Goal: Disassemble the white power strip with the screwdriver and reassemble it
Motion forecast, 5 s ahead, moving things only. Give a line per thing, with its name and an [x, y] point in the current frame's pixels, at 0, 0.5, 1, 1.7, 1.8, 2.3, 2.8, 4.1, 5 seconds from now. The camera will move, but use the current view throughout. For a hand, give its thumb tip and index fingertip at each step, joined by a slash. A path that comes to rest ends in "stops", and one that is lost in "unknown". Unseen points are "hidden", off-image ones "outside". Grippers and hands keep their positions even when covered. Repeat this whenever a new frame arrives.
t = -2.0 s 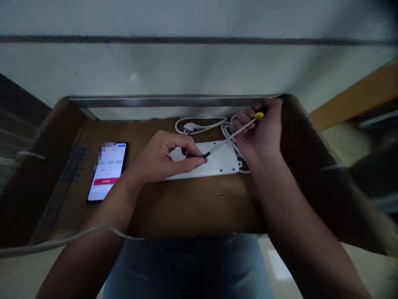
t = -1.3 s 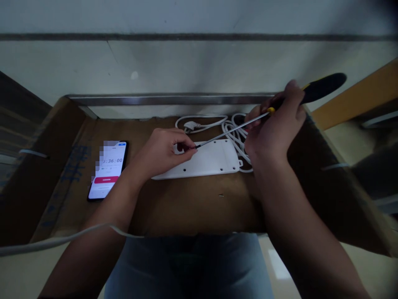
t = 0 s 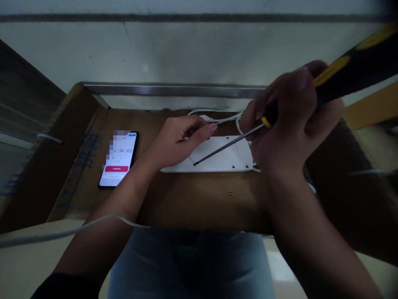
black and yellow screwdriver: [271, 116] [242, 69] [214, 72] hidden hidden hidden hidden [254, 161] [212, 153]
left hand: [221, 126]/[213, 137] [219, 147]/[204, 142] [212, 154]/[204, 149] [221, 156]/[202, 150] [218, 152]/[207, 149] [221, 163]/[202, 153] [216, 150]/[219, 160] [186, 181]/[175, 148] [179, 179]/[173, 144]
right hand: [303, 65]/[276, 104] [178, 77]/[192, 90] [193, 119]/[194, 98] [179, 157]/[203, 110] unknown

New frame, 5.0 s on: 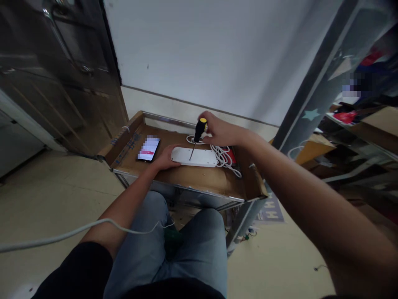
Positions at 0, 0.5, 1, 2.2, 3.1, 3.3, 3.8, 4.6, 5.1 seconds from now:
right hand: [198, 140]/[195, 125] [198, 122]/[201, 122] [206, 127]/[200, 117] [201, 124]/[205, 121] [201, 131]/[206, 127] [201, 130]/[205, 122] [199, 129]/[211, 123] [197, 131]/[203, 124] [206, 134]/[209, 127]

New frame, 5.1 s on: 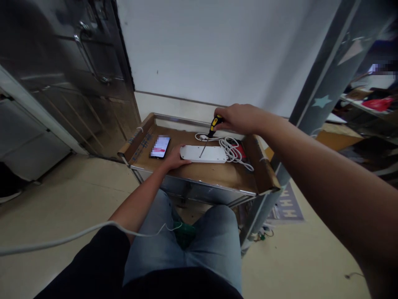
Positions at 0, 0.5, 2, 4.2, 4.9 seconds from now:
black and yellow screwdriver: [212, 130] [210, 132] [211, 132] [255, 160] [249, 158]
right hand: [214, 129]/[217, 122] [208, 127]/[216, 122] [206, 123]/[217, 121] [267, 152]/[270, 153] unknown

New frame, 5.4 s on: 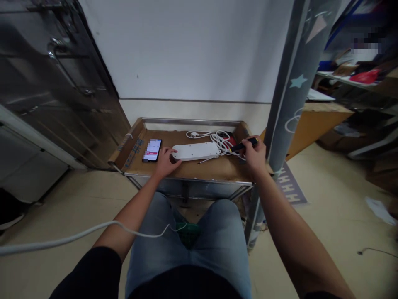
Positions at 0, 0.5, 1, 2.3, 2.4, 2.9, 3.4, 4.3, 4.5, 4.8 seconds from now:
black and yellow screwdriver: [235, 149] [219, 146] [216, 153] [194, 128] [190, 127] [182, 124] [176, 119] [182, 116] [180, 117] [178, 118]
small metal screw: [199, 163] [180, 158] [180, 160] hidden hidden hidden hidden hidden hidden hidden
left hand: [180, 161]/[177, 152] [183, 164]/[182, 158] [181, 161]/[181, 161] [175, 156]/[175, 157] stops
right hand: [242, 138]/[248, 142] [228, 135]/[226, 140] [224, 145]/[223, 146] [195, 120]/[201, 120] [190, 119]/[197, 118] [180, 118]/[184, 113] [172, 111]/[175, 106] [177, 107]/[182, 104] stops

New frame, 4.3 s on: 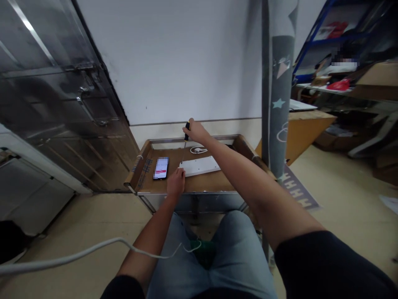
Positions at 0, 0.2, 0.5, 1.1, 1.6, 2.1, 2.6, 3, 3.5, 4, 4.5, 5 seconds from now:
black and yellow screwdriver: [187, 136] [185, 137] [184, 138] [186, 137] [183, 139] [180, 138] [180, 139] [178, 138] [182, 139] stops
right hand: [182, 129]/[186, 126] [182, 129]/[186, 126] [182, 130]/[185, 126] [185, 130]/[187, 126] [180, 133]/[180, 127] [177, 134]/[175, 130] [174, 134]/[177, 128] [173, 131]/[175, 129] [174, 131]/[179, 128] [175, 133]/[178, 128] [177, 135]/[175, 132] [178, 137]/[177, 131]

